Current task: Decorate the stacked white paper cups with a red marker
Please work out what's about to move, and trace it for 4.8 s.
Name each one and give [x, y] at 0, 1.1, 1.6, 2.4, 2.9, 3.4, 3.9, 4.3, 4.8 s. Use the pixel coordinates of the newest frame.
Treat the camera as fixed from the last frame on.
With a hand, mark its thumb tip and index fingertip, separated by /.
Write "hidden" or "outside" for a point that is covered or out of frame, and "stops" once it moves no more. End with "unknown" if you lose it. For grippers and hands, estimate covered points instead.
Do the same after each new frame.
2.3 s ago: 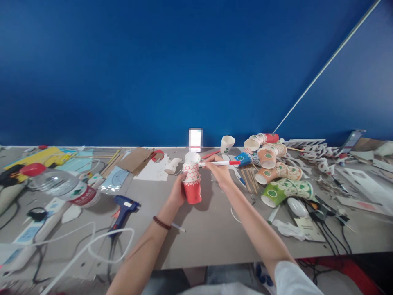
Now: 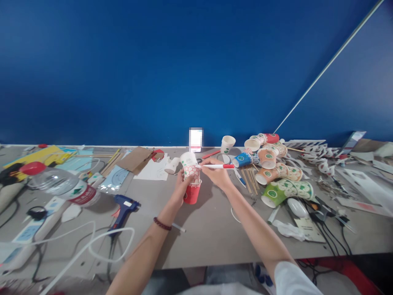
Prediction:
left hand: [193, 173]/[188, 169] [194, 174]/[187, 169] [192, 172]/[191, 170] [192, 173]/[190, 170] [193, 173]/[191, 170] [193, 173]/[192, 169] [192, 173]/[192, 169] [188, 172]/[197, 175] [189, 172]/[196, 177]

